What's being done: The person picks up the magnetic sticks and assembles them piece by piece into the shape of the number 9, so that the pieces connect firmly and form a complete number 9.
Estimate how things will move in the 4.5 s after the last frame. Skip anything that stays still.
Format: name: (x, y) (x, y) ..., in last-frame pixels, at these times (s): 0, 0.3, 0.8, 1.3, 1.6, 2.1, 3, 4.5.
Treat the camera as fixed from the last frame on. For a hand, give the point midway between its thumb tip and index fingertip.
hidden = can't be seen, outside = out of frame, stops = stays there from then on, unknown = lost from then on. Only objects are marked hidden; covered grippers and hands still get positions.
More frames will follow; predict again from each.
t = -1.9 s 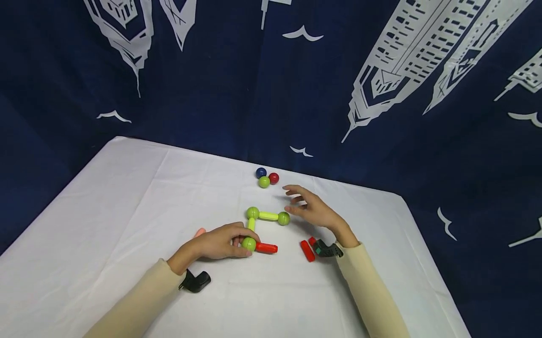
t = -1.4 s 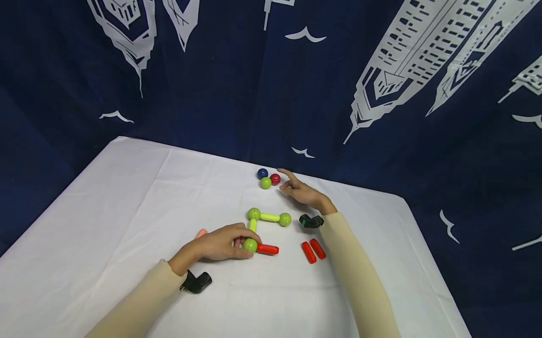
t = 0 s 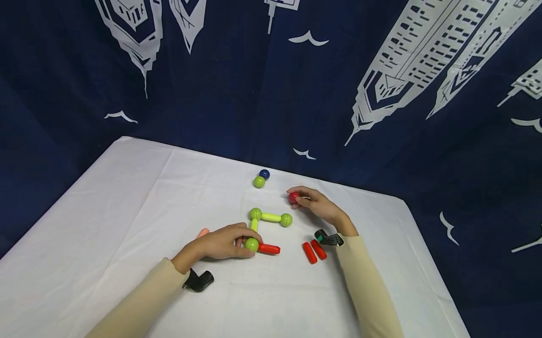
red magnetic ball: (294, 197) (301, 208) (301, 234) (293, 247) (290, 249) stops
red magnetic stick: (318, 250) (318, 250) (318, 250) (318, 250) (318, 250) (318, 250) (318, 250) (314, 229)
right hand: (297, 197) (302, 211) (302, 236) (295, 251) (292, 252) (290, 254) (310, 245) (316, 231)

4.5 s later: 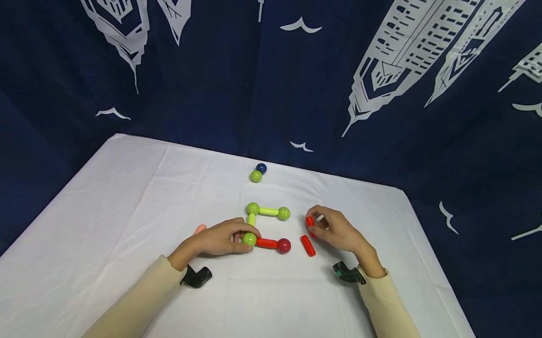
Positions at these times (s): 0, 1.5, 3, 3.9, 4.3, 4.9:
red magnetic ball: (284, 246) (284, 246) (282, 229) stops
red magnetic stick: (311, 223) (283, 229) (280, 213) stops
red magnetic stick: (308, 246) (308, 246) (308, 246) (308, 246) (306, 245) (297, 245)
green and red magnetic stick assembly: (258, 226) (258, 226) (264, 214) stops
left hand: (261, 246) (261, 245) (259, 226) (257, 224) stops
right hand: (313, 225) (291, 219) (287, 228) (311, 238) (310, 247) (301, 248)

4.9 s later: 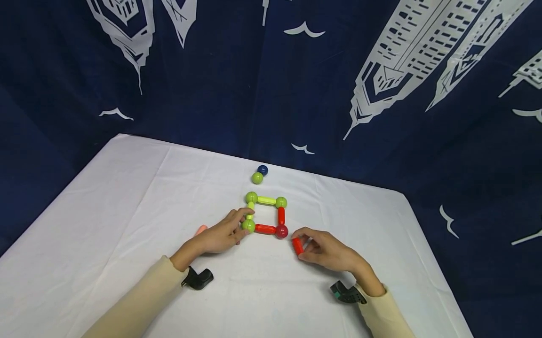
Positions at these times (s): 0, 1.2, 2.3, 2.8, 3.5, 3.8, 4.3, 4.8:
red magnetic stick: (298, 247) (283, 247) stops
green magnetic ball: (257, 178) (257, 178) (257, 178) (257, 178) (257, 178) (259, 177) (255, 183) (260, 194)
left hand: (258, 222) (258, 222) (256, 221) (254, 193) (256, 173) (263, 176) (261, 182) (267, 194)
right hand: (302, 250) (291, 241) (287, 236) stops

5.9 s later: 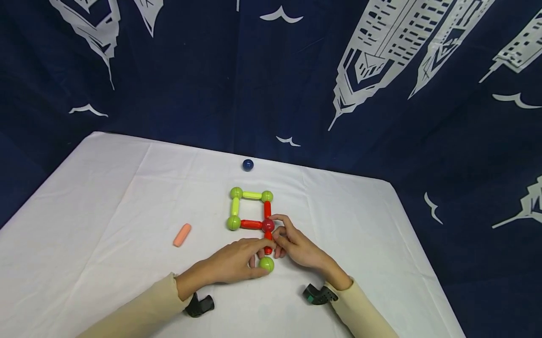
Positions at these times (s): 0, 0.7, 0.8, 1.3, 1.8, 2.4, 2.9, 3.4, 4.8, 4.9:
pink magnetic stick: (182, 235) (182, 235) (182, 235) (182, 235) (182, 235) (180, 233) (179, 231) (183, 233) (247, 263) (247, 261)
left hand: (276, 262) (276, 260) (276, 260) (275, 255) (254, 235) (207, 237) (194, 240) (195, 238) (250, 264) (250, 263)

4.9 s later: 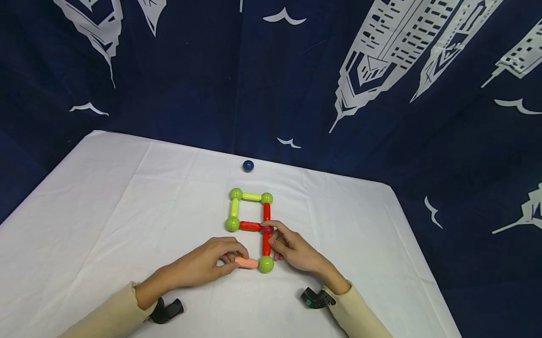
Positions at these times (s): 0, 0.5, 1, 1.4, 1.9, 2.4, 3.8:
blue magnetic ball: (248, 166) (248, 166) (248, 166) (248, 166) (248, 166) (248, 166) (197, 166)
left hand: (249, 265) (250, 264) (250, 265) (250, 264) (246, 261) (245, 183) (209, 166)
right hand: (272, 235) (272, 235) (271, 234) (266, 254) (261, 267) stops

